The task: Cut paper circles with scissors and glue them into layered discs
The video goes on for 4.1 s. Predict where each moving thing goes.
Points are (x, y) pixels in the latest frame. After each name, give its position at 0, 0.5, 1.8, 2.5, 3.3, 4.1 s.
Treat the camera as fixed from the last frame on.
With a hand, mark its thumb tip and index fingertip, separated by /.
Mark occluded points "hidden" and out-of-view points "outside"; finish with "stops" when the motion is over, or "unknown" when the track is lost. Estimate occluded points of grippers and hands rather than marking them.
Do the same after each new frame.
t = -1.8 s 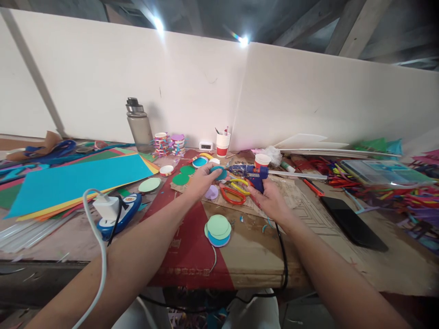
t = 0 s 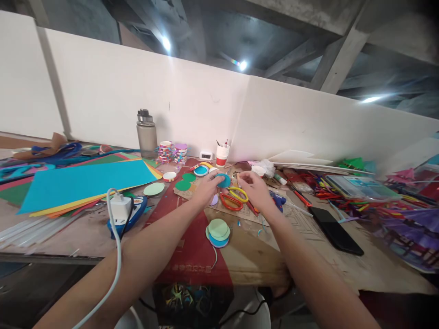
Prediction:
blue and pale green layered paper disc: (224, 180) (227, 184) (232, 186) (233, 187) (232, 179) (238, 180)
left hand: (228, 177)/(225, 178) (233, 181)/(230, 179) (235, 180)/(229, 181) (236, 180)/(231, 183) (233, 182)/(232, 181) (240, 188)/(242, 178)

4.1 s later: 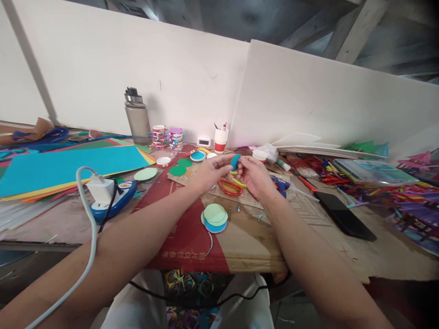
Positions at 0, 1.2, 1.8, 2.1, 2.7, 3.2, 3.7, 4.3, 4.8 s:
blue and pale green layered paper disc: (235, 161) (228, 161) (227, 164) (227, 168) (226, 166) (225, 168) (224, 169) (224, 170) (222, 167)
left hand: (238, 170)/(240, 159) (227, 156)/(229, 163) (230, 158)/(229, 162) (231, 161)/(230, 163) (231, 162)/(224, 162) stops
right hand: (237, 156)/(241, 164) (223, 167)/(230, 169) (224, 165)/(230, 168) (226, 163)/(231, 168) (226, 167)/(231, 168) stops

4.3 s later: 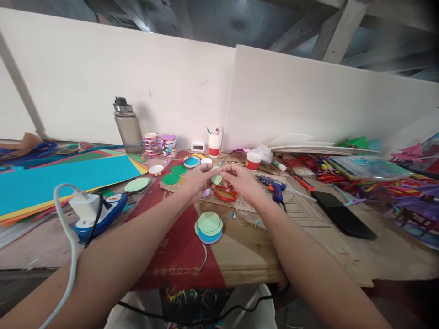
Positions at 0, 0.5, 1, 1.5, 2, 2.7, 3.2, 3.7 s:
blue hot glue gun: (276, 187) (276, 187) (276, 187) (279, 179) (282, 171) (241, 159) (236, 165) (237, 165)
blue and pale green layered paper disc: (217, 176) (215, 173) (213, 172) (214, 174) (213, 175) (205, 171) stops
left hand: (225, 169)/(218, 171) (225, 169)/(217, 169) (222, 167)/(213, 168) (223, 169)/(216, 170) (223, 170)/(215, 170) (211, 163)/(205, 166) stops
right hand: (219, 175)/(222, 176) (219, 175)/(223, 175) (231, 173)/(232, 175) unknown

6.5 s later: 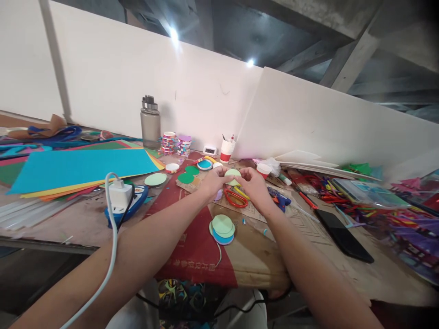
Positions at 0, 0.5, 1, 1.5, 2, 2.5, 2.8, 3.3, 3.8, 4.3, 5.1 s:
blue and pale green layered paper disc: (233, 176) (238, 183) (237, 180) (237, 185) (240, 181) (240, 176) (244, 179) (241, 173) stops
left hand: (240, 176)/(232, 173) (244, 184)/(238, 182) (244, 179)/(236, 178) (240, 178)/(236, 180) (241, 175)/(237, 176) (238, 179)/(239, 169) (245, 182)/(244, 175) (244, 180)/(240, 172) (244, 183)/(240, 173) (244, 188)/(242, 171) (244, 187)/(247, 167)
right hand: (235, 176)/(238, 175) (247, 170)/(245, 180) (242, 176)/(242, 180) (239, 181)/(241, 184) (240, 181)/(242, 180) (249, 179)/(245, 177) (252, 181)/(244, 177) (247, 173)/(248, 174) (242, 176)/(244, 180) (245, 174)/(245, 179) (245, 174)/(245, 180)

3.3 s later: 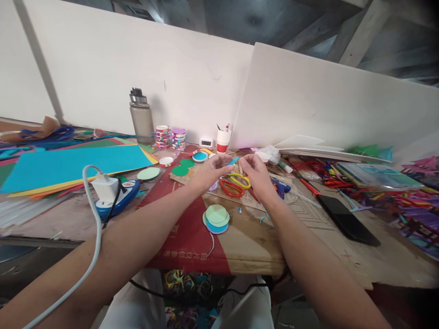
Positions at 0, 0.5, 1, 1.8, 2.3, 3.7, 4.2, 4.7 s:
blue hot glue gun: (281, 187) (281, 187) (281, 187) (281, 187) (281, 187) hidden (289, 149) (261, 160)
blue and pale green layered paper disc: (234, 162) (234, 163) (234, 162) (235, 163) (235, 166) (228, 170) (224, 166) (223, 164)
left hand: (236, 169)/(233, 161) (236, 171)/(233, 162) (236, 176)/(235, 159) (237, 176)/(239, 155) (237, 173)/(241, 162) (230, 170)/(237, 160) (226, 166)/(229, 157) (226, 165)/(227, 158)
right hand: (240, 161)/(242, 162) (234, 165)/(237, 169) (236, 162)/(237, 168) (236, 162)/(238, 168) (236, 169)/(238, 173) unknown

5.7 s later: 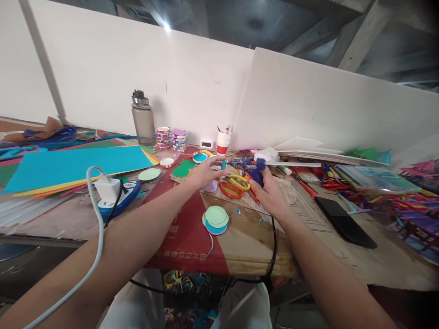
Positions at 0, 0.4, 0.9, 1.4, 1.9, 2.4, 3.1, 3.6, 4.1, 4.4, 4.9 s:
blue hot glue gun: (253, 168) (253, 169) (252, 169) (253, 169) (270, 163) (274, 173) (280, 188) stops
blue and pale green layered paper disc: (224, 165) (223, 164) (223, 164) (224, 165) (224, 164) (226, 167) (238, 177) (240, 178) (239, 180) (241, 177) (243, 173)
left hand: (230, 173)/(227, 159) (229, 172)/(226, 159) (229, 172)/(227, 158) (230, 174)/(228, 160) (230, 170)/(222, 162) (230, 165)/(226, 164) (242, 180)/(242, 182) (243, 181)/(239, 181) (245, 182)/(239, 182) (239, 176)/(235, 176) (239, 178)/(238, 179)
right hand: (250, 179)/(249, 167) (250, 180)/(249, 166) (249, 180)/(249, 165) (251, 180)/(250, 165) (261, 174)/(262, 167) unknown

